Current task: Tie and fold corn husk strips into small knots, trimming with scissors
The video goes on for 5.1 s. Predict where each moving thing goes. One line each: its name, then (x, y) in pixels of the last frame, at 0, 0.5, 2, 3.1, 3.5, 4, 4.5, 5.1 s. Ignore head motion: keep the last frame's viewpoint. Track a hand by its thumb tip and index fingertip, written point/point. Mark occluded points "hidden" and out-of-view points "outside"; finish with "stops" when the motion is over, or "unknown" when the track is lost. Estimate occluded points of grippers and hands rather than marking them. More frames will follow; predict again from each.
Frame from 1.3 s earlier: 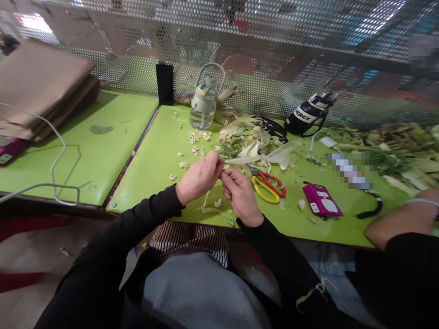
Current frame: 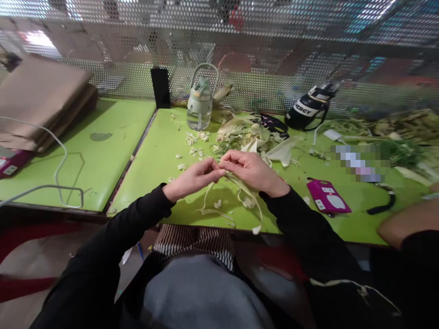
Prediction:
bundle of pale corn husk strips: (242, 188) (241, 138) (223, 189) (234, 193) (232, 192) (225, 195) (227, 196) (229, 197)
left hand: (224, 172)/(216, 176) (212, 140)/(208, 147) (222, 163)/(219, 164) (220, 171)/(217, 174) (216, 171)/(217, 172) (215, 174)/(216, 174) (218, 170)/(220, 172) (218, 170)/(218, 170)

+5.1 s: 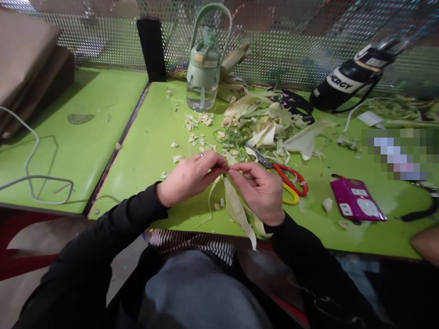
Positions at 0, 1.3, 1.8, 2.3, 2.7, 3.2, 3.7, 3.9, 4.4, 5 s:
bundle of pale corn husk strips: (235, 203) (234, 196) (234, 195) (232, 201) (230, 183) (227, 190) (229, 188) (229, 184) (226, 192) (215, 177)
left hand: (222, 166)/(222, 167) (226, 167)/(223, 167) (229, 165)/(225, 165) (225, 163)/(218, 167) (218, 165)/(221, 166) (214, 165)/(214, 165) (223, 162)/(218, 168) (222, 163)/(217, 171) (228, 172)/(221, 179) (222, 157)/(219, 164)
right hand: (227, 171)/(227, 172) (231, 169)/(225, 163) (230, 172)/(224, 160) (242, 164)/(239, 163) (244, 163)/(241, 164) (230, 170)/(235, 171) (231, 168)/(235, 171) (239, 168)/(240, 171) (244, 153)/(247, 162) (245, 151)/(247, 160)

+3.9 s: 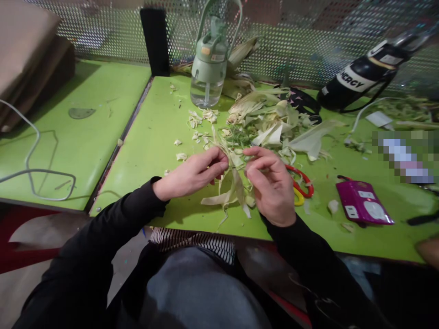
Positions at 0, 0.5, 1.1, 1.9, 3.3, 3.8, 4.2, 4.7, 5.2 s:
bundle of pale corn husk strips: (235, 185) (232, 192) (220, 177) (226, 193) (215, 195) (216, 191) (219, 190) (221, 193) (230, 191)
left hand: (229, 162)/(222, 171) (234, 173)/(226, 179) (228, 156)/(224, 163) (234, 172)/(226, 176) (228, 168)/(224, 166) (227, 171)/(229, 171) (226, 172)/(224, 172) (233, 171)/(223, 169) (223, 167)/(224, 161)
right hand: (246, 168)/(247, 172) (252, 153)/(254, 162) (253, 151)/(253, 159) (253, 153)/(252, 162) (240, 161)/(240, 167) (249, 161)/(244, 155) (234, 171)/(229, 164) (240, 166)/(239, 169) (233, 170)/(230, 162)

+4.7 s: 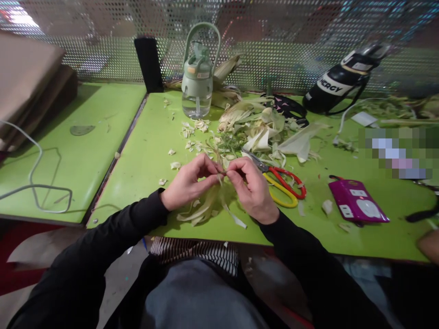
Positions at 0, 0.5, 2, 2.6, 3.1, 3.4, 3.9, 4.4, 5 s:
bundle of pale corn husk strips: (211, 197) (220, 196) (207, 186) (223, 188) (227, 189) (234, 184) (227, 180) (231, 167) (203, 173)
red and yellow handled scissors: (278, 181) (278, 181) (278, 181) (278, 181) (278, 181) (278, 181) (278, 181) (278, 181) (267, 176)
left hand: (221, 176)/(212, 175) (212, 173)/(212, 167) (209, 163)/(216, 161) (220, 169)/(211, 177) (227, 155)/(218, 167) (233, 158)/(223, 172) (238, 161)/(219, 178) (207, 149)/(213, 144) (218, 146)/(219, 147)
right hand: (227, 170)/(227, 174) (221, 175)/(218, 167) (229, 175)/(230, 180) (232, 158)/(235, 160) (242, 159)/(249, 165) (244, 151)/(246, 147) (238, 154)/(239, 166) (245, 151)/(241, 155) (279, 184)/(280, 179)

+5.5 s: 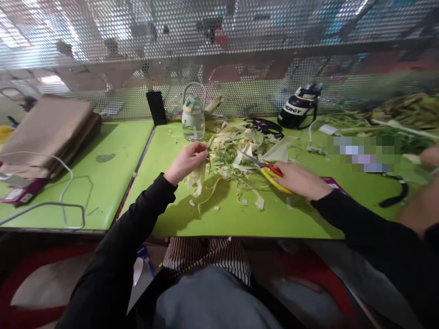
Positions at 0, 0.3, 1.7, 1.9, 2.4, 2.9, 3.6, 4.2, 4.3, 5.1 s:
bundle of pale corn husk strips: (200, 171) (200, 168) (200, 150) (198, 150) (191, 159) (196, 145) (198, 146) (198, 146) (199, 146) (200, 156)
red and yellow handled scissors: (266, 170) (246, 168) (232, 166) (231, 166) (235, 170) (226, 174) (225, 176) (226, 176) (225, 175) (234, 166)
left hand: (207, 152)/(208, 152) (202, 144)/(202, 143) (204, 150)/(200, 144) (202, 151)/(199, 144) (193, 143)/(194, 139) (195, 146)/(197, 143) (194, 146)/(198, 142) (194, 147)/(198, 144) (195, 148)/(198, 145) (193, 144)/(191, 142)
right hand: (272, 177)/(272, 177) (238, 170)/(245, 175) (228, 171)/(232, 163) (228, 171)/(232, 164) (232, 169)/(227, 179) (227, 171)/(220, 186) (225, 171)/(218, 190) (226, 167)/(219, 189) (226, 167)/(218, 189) (231, 172)/(240, 170)

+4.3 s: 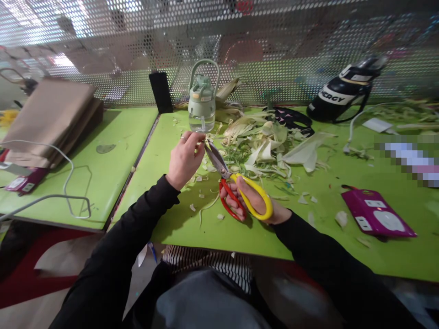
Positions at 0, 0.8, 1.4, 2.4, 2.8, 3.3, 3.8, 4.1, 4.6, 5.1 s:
bundle of pale corn husk strips: (204, 142) (206, 154) (236, 142) (234, 166) (239, 162) (243, 168) (241, 170) (233, 160) (215, 142) (211, 139)
red and yellow handled scissors: (234, 184) (246, 168) (256, 189) (256, 189) (256, 189) (256, 189) (256, 189) (256, 189) (261, 168) (256, 178)
left hand: (200, 144)/(204, 140) (198, 139)/(195, 136) (230, 173)/(239, 173) (232, 190)/(235, 191) (235, 173)/(235, 180) (237, 174)/(237, 185) (241, 172)/(240, 184) (229, 165)/(228, 178) (214, 148)/(219, 161) (211, 145)/(214, 158)
right hand: (236, 172)/(224, 195) (241, 174)/(253, 172) (238, 152)/(227, 162) (236, 154)/(239, 158) (228, 161)/(227, 164) (245, 152)/(246, 159) (234, 162)/(241, 167) (249, 166)/(251, 164) (269, 173)/(271, 172) (248, 185)/(254, 176)

